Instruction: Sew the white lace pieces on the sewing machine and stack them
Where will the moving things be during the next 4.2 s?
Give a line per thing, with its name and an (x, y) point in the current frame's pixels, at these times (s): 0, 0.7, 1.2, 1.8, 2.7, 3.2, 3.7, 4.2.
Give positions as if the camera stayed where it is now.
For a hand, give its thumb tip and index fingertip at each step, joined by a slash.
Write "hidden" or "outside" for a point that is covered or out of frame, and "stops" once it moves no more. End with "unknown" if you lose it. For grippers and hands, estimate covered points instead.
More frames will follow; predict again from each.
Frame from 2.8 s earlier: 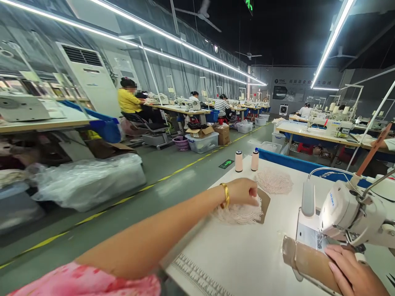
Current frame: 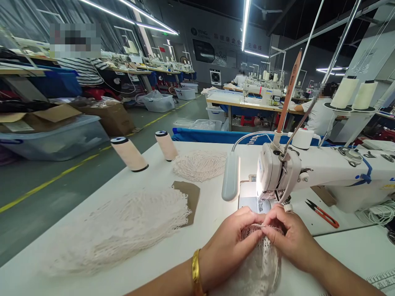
white lace piece: (259, 260) (260, 260) (261, 258) (261, 254) (262, 248) (263, 245) (262, 217) (262, 212)
left hand: (267, 229)/(270, 233) (267, 230)/(257, 231) (265, 224)/(257, 238) (259, 224)/(258, 234) (256, 222)/(256, 230) (255, 222)/(257, 225) (249, 231)/(253, 241) (255, 223)/(252, 227)
right hand: (263, 228)/(265, 232) (265, 226)/(266, 236) (265, 224)/(267, 230) (267, 216)/(267, 219) (273, 216)/(262, 214) (273, 215)/(263, 214) (270, 232)/(270, 243) (271, 208)/(269, 216)

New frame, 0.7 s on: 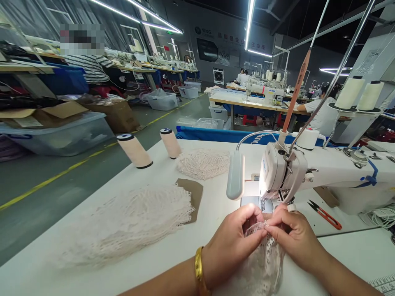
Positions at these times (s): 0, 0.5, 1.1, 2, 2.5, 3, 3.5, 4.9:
white lace piece: (262, 259) (263, 257) (263, 253) (264, 247) (264, 244) (264, 216) (265, 211) (263, 207)
left hand: (269, 230)/(260, 231) (268, 223)/(260, 237) (261, 223)/(260, 233) (258, 222)/(258, 230) (257, 221)/(259, 224) (251, 229)/(255, 240) (257, 222)/(254, 226) (254, 219)/(261, 226)
right hand: (267, 225)/(268, 235) (268, 223)/(269, 230) (269, 216)/(269, 219) (275, 216)/(264, 213) (275, 215)/(265, 213) (272, 232)/(272, 242) (274, 208)/(271, 215) (269, 227)/(268, 231)

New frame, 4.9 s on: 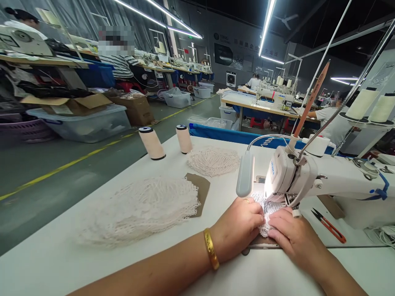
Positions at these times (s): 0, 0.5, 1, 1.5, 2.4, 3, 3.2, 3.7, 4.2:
white lace piece: (266, 210) (267, 206) (263, 212) (264, 205) (263, 193) (263, 243) (265, 246) (269, 239) (267, 223)
left hand: (256, 221)/(263, 229) (269, 213)/(262, 226) (259, 236)/(261, 249) (258, 225)/(264, 233) (260, 212)/(259, 213) (256, 221)/(255, 231) (262, 233)/(262, 236) (264, 231)/(261, 235) (261, 240)/(265, 249)
right hand: (271, 231)/(269, 235) (278, 216)/(269, 214) (278, 239)/(269, 246) (280, 230)/(267, 234) (280, 221)/(267, 212) (284, 231)/(272, 236) (284, 230)/(269, 232) (290, 226)/(274, 225) (279, 243)/(268, 251)

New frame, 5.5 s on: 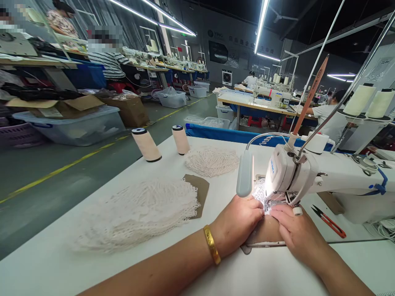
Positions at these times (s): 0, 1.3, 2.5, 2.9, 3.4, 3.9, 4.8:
white lace piece: (264, 197) (237, 251) (255, 243) (258, 244) (257, 249) (258, 238) (260, 233)
left hand: (262, 213)/(263, 221) (249, 223)/(248, 223) (266, 224)/(256, 235) (264, 226)/(254, 237) (268, 232)/(271, 232) (260, 219)/(259, 219) (261, 218)/(260, 228)
right hand: (286, 223)/(268, 216) (264, 253)/(254, 263) (266, 226)/(265, 226) (270, 225)/(270, 234) (271, 226)/(271, 237) (273, 219)/(275, 227) (278, 220)/(267, 220)

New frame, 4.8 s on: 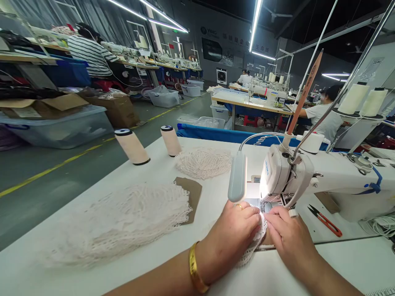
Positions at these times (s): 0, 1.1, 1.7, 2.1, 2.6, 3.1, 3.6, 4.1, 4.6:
white lace piece: (256, 236) (256, 224) (257, 213) (259, 224) (255, 213) (255, 209) (255, 200) (255, 194) (262, 239)
left hand: (257, 221)/(256, 232) (261, 252)/(256, 244) (250, 219)/(259, 224) (253, 229)/(259, 235) (253, 229)/(255, 241) (254, 230)/(252, 242) (256, 216)/(257, 228) (255, 213)/(253, 217) (250, 219)/(253, 226)
right hand: (274, 222)/(264, 222) (272, 226)/(261, 221) (270, 215)/(267, 224) (270, 227)/(269, 239) (274, 228)/(263, 227) (275, 230)/(264, 232) (273, 223)/(263, 222) (264, 229)/(254, 220) (274, 224)/(270, 228)

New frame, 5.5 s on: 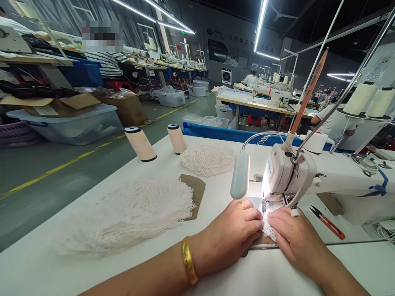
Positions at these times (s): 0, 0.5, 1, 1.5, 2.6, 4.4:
white lace piece: (268, 224) (269, 221) (271, 211) (269, 205) hidden (211, 160)
left hand: (258, 230)/(265, 232) (258, 230)/(264, 237) (259, 230)/(264, 236) (258, 215)/(262, 222) unknown
right hand: (277, 227)/(265, 229) (278, 225)/(265, 224) (281, 230)/(268, 237) (283, 224)/(265, 220) (277, 220)/(266, 218) unknown

